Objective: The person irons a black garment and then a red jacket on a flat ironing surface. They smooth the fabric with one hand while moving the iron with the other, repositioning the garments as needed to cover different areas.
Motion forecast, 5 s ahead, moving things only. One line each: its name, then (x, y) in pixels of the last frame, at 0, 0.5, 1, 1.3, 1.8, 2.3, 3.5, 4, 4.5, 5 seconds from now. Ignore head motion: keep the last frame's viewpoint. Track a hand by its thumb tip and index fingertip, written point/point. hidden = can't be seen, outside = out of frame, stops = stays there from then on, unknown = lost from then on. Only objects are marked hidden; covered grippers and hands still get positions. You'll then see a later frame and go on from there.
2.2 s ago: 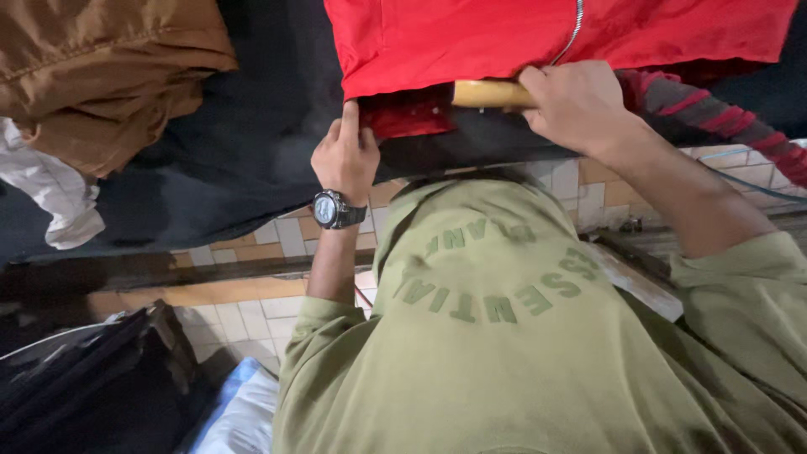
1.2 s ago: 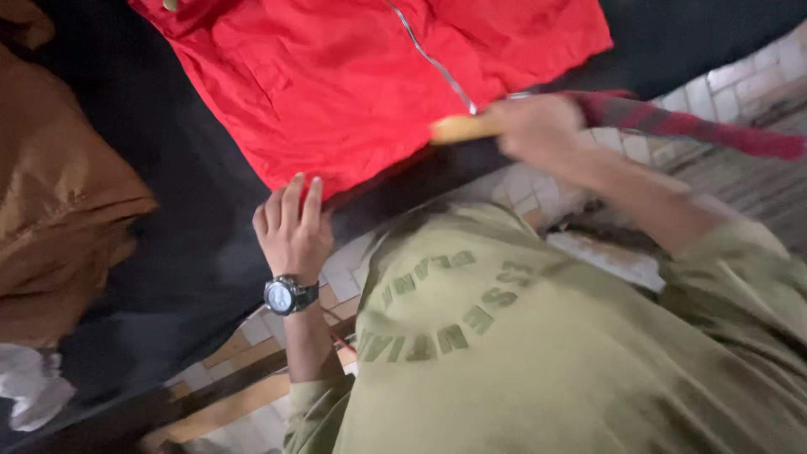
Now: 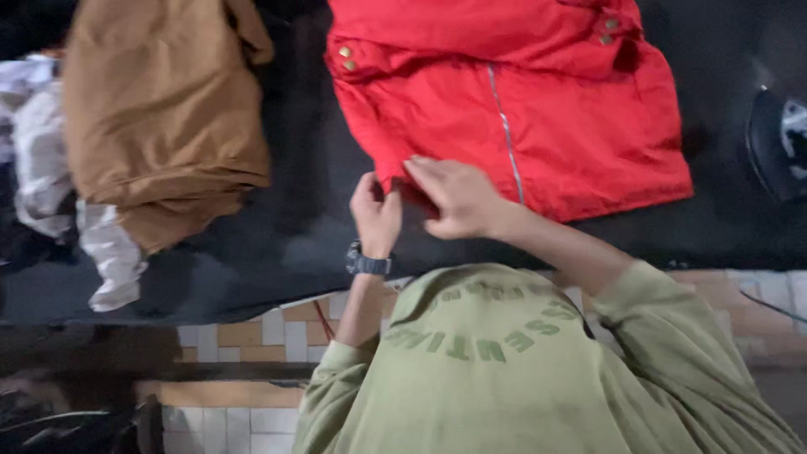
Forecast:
red jacket: (504, 95) (520, 7) (482, 53) (470, 157) (443, 179) (428, 184) (431, 179) (411, 190) (445, 192) (429, 199)
steam iron with wooden handle: (779, 141) (779, 141) (779, 141) (779, 141) (779, 141) (779, 141) (572, 253) (526, 240) (576, 239) (497, 244)
left hand: (389, 184)/(385, 179) (516, 174)/(459, 127) (314, 129)/(316, 108) (342, 235)/(343, 210) (466, 235)/(467, 223) (461, 210)/(462, 201) (498, 210)/(524, 191) (464, 195)/(468, 191) (496, 280)/(501, 246) (438, 245)/(437, 234)

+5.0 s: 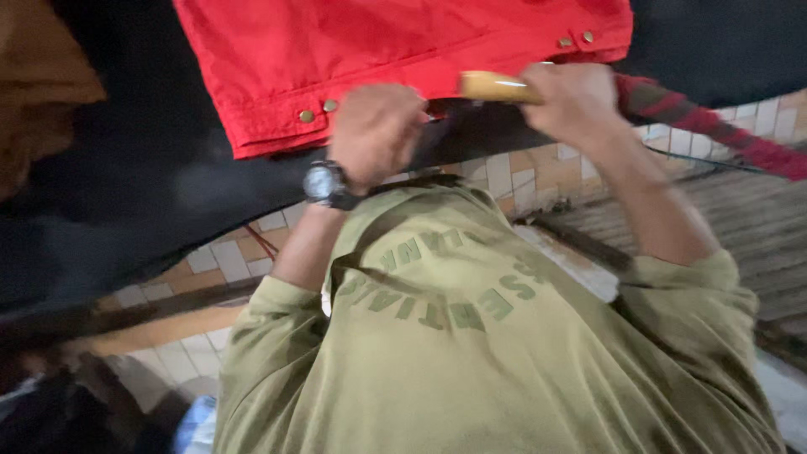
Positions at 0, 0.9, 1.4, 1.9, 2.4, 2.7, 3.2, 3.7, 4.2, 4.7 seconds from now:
red jacket: (397, 48) (425, 45) (452, 23) (459, 13) (458, 20) (456, 15) (456, 27) (434, 36) (432, 24) (409, 32)
steam iron with wooden handle: (511, 107) (498, 115) (463, 130) (463, 125) (461, 127) (461, 128) (428, 139) (371, 140) (304, 126) (426, 124)
left hand: (418, 121)/(416, 104) (266, 135)/(246, 126) (332, 138)/(322, 160) (392, 128)/(381, 102) (373, 122)/(375, 105) (365, 112)/(369, 105) (362, 117)/(352, 96) (264, 147)/(234, 123) (240, 136)/(215, 111) (177, 156)/(142, 141)
right hand: (524, 102)/(527, 82) (527, 109)/(520, 84) (512, 111)/(504, 88) (514, 106)/(512, 87) (508, 108)/(510, 94) (509, 109)/(509, 98) (485, 132)/(473, 102) (425, 131)/(412, 103) (354, 119)/(352, 92) (454, 117)/(462, 104)

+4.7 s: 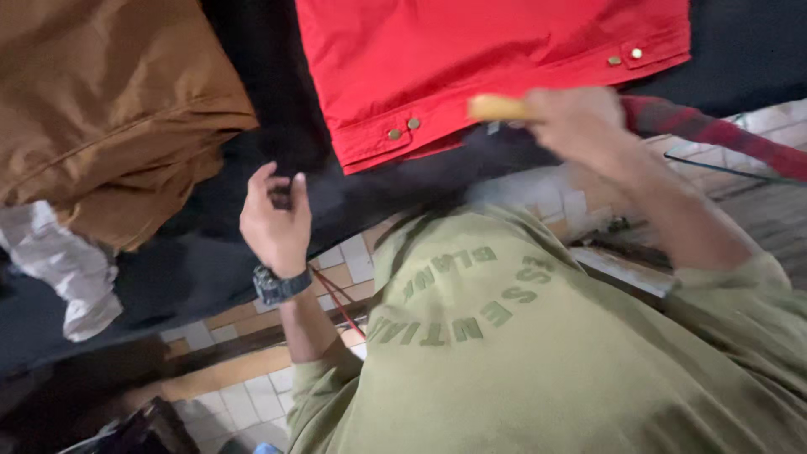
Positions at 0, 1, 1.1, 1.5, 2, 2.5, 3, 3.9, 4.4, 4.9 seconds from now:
red jacket: (485, 57) (465, 27) (467, 26) (451, 40) (475, 54) (502, 37) (505, 35) (481, 7) (475, 81) outside
steam iron with wooden handle: (523, 124) (747, 85) (772, 65) (655, 53) (597, 59) (485, 96) (436, 112) outside stops
left hand: (298, 176)/(272, 165) (331, 178)/(314, 176) (329, 171)/(316, 173) (318, 156)/(308, 171) (331, 163)/(318, 159) (337, 159)/(320, 160) (256, 171)/(230, 167) (328, 90)/(326, 106) (350, 262)/(339, 265) (307, 156)/(297, 164)
right hand: (531, 125)/(538, 114) (769, 78)/(806, 72) (790, 57)/outside (662, 42)/(690, 33) (612, 63)/(620, 43) (489, 99)/(486, 74) (444, 97)/(434, 91) outside (638, 175)/(646, 151) (702, 22)/(711, 24)

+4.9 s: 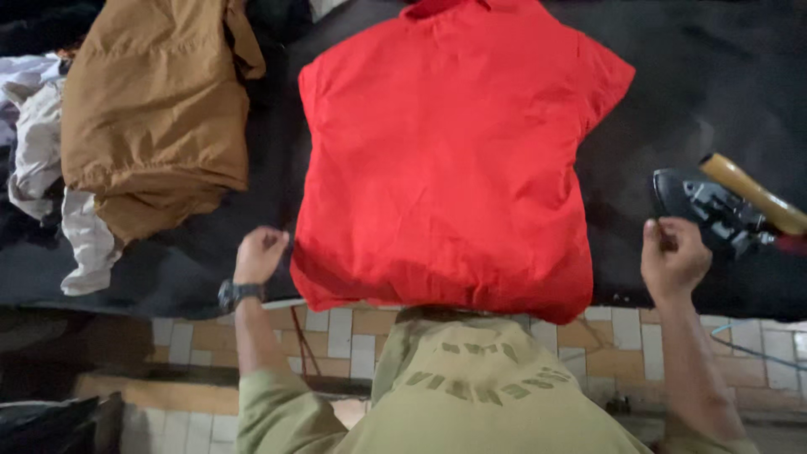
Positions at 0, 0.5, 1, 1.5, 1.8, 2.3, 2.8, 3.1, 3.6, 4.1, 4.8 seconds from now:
red jacket: (448, 158) (448, 158) (472, 164) (444, 144) (454, 160) (446, 163) (446, 158) (449, 158) (450, 161) (447, 161) (443, 159)
left hand: (290, 232)/(283, 235) (292, 79)/(288, 73) (420, 103)/(414, 107) (230, 108)/(183, 95) (353, 85)/(345, 65) (412, 48)/(396, 49) (414, 49)/(404, 53) (404, 58)/(401, 45) (405, 54)/(395, 56) (392, 53)/(382, 59) (395, 58)/(394, 51)
right hand: (646, 224)/(656, 228) (642, 5)/(649, 1) (553, 49)/(554, 53) (755, 80)/(768, 79) (551, 103)/(559, 79) (457, 43)/(469, 45) (471, 46)/(482, 46) (494, 61)/(496, 50) (486, 49)/(497, 47) (494, 60)/(508, 59) (494, 52)/(488, 49)

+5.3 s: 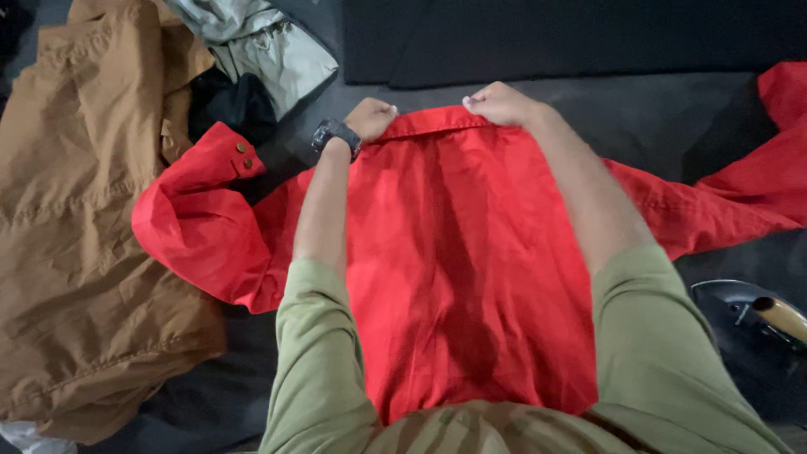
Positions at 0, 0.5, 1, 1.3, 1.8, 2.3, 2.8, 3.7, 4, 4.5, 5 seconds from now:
red jacket: (460, 259) (464, 260) (461, 291) (458, 287) (452, 256) (452, 255) (453, 252) (451, 283) (452, 278) (453, 301) (438, 274)
steam iron with wooden handle: (754, 322) (754, 322) (754, 322) (754, 322) (754, 322) (754, 322) (754, 322) (754, 322) (754, 322) (754, 322) (770, 328)
left hand: (408, 98)/(402, 112) (402, 141)/(400, 132) (398, 190)/(396, 176) (398, 193)/(388, 149) (395, 132)/(378, 105) (385, 144)/(363, 147) (341, 143)/(315, 149) (286, 274)/(265, 281) (288, 352)/(280, 357) (284, 374)/(278, 379) (280, 384)/(275, 394)
right hand: (454, 101)/(464, 113) (485, 133)/(490, 121) (523, 201)/(522, 167) (522, 171)/(512, 141) (482, 117)/(490, 100) (504, 130)/(521, 138) (548, 133)/(572, 129) (613, 239)/(630, 242) (619, 342)/(620, 338) (625, 367)/(644, 357) (735, 315)/(757, 301)

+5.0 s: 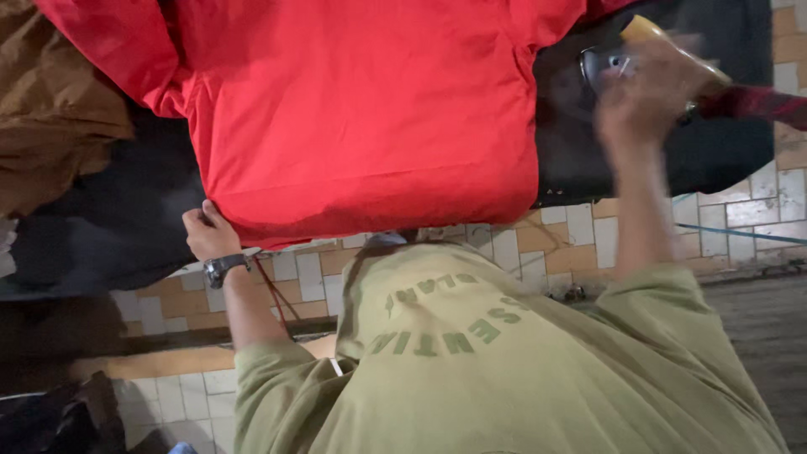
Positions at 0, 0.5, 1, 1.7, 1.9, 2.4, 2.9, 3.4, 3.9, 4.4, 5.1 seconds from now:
red jacket: (359, 101) (358, 99) (357, 92) (347, 83) (352, 92) (384, 92) (385, 101) (381, 96) (367, 91) (376, 106) (353, 87)
steam iron with wooden handle: (643, 76) (616, 102) (460, 154) (437, 115) outside outside outside outside outside (242, 25) outside
left hand: (204, 197)/(203, 211) (196, 130)/(203, 152) (213, 105)/(206, 128) (221, 117)/(213, 123) (216, 123)/(199, 129) outside outside outside outside outside (243, 106)/(242, 94)
right hand: (620, 80)/(637, 59) (624, 111)/(656, 106) (483, 154)/(499, 144) (457, 112)/(473, 102) outside outside outside outside outside (266, 24)/(269, 11) outside

